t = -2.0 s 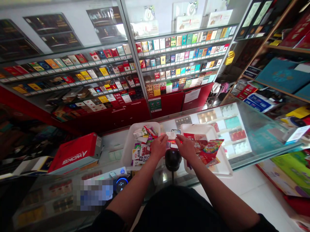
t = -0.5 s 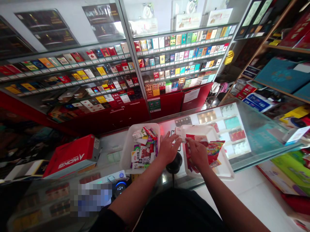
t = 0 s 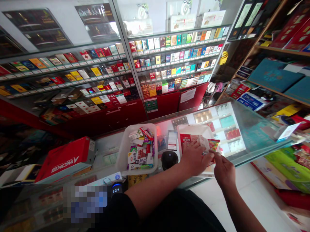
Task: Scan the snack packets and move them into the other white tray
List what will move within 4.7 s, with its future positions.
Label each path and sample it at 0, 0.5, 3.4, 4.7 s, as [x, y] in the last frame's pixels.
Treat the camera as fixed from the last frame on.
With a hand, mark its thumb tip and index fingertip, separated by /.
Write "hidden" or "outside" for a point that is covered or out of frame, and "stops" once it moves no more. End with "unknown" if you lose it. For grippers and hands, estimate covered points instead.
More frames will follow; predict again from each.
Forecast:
small pale snack packet: [204, 144] [200, 149] [187, 151] [187, 151]
silver-white packet with barcode: hidden hidden [140, 153] [166, 142]
left hand: [213, 154]/[209, 152] [208, 163]/[210, 160] [138, 152]/[137, 150] [156, 145]/[153, 135]
right hand: [216, 153]/[211, 152] [205, 161]/[202, 158] [145, 153]/[144, 151] [176, 136]/[175, 132]

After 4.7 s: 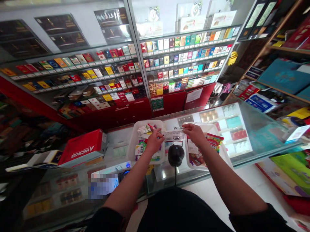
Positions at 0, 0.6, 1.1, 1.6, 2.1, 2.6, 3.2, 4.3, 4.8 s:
silver-white packet with barcode: [173, 136] [186, 136] [187, 134] [202, 135] [208, 141] [202, 140] [195, 139] stops
left hand: [164, 138]/[162, 129] [170, 139]/[170, 131] [172, 139]/[172, 132] [189, 142]/[191, 137] [209, 157]/[207, 148] [186, 143]/[186, 138] [156, 137]/[153, 134] [145, 133]/[151, 136] [149, 136]/[150, 136]
right hand: [183, 130]/[182, 127] [189, 132]/[188, 129] [192, 132]/[190, 129] [205, 130]/[203, 128] [207, 133]/[205, 131] [186, 129]/[184, 128] [163, 133]/[162, 132] [150, 133]/[151, 134] [149, 135]/[149, 133]

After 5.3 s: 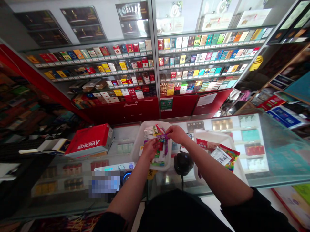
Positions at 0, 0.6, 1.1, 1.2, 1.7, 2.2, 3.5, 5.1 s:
purple snack stick: [162, 137] [174, 138] [188, 140] [189, 141] [194, 144] [198, 145] hidden [202, 145]
left hand: [156, 140]/[156, 139] [164, 139]/[161, 136] [177, 143]/[177, 136] [177, 143]/[179, 136] [180, 145]/[184, 138] [185, 146]/[189, 139] [171, 139]/[170, 137] [145, 129]/[144, 130]
right hand: [168, 136]/[167, 136] [185, 136]/[185, 134] [200, 138]/[200, 136] [202, 139]/[202, 136] [208, 143]/[208, 140] [213, 143]/[212, 141] [183, 133]/[181, 132] [153, 127]/[154, 128]

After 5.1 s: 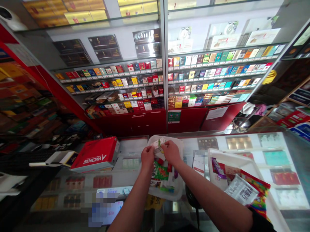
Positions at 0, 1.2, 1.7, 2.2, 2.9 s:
white and green snack packet: [158, 147] [188, 147] [194, 150] [197, 153] [200, 158]
left hand: [154, 146]/[153, 147] [196, 162]/[195, 153] [188, 148]/[189, 149] [191, 150]/[188, 146] [194, 156]/[189, 151]
right hand: [164, 145]/[164, 145] [194, 157]/[191, 145] [202, 155]/[201, 148] unknown

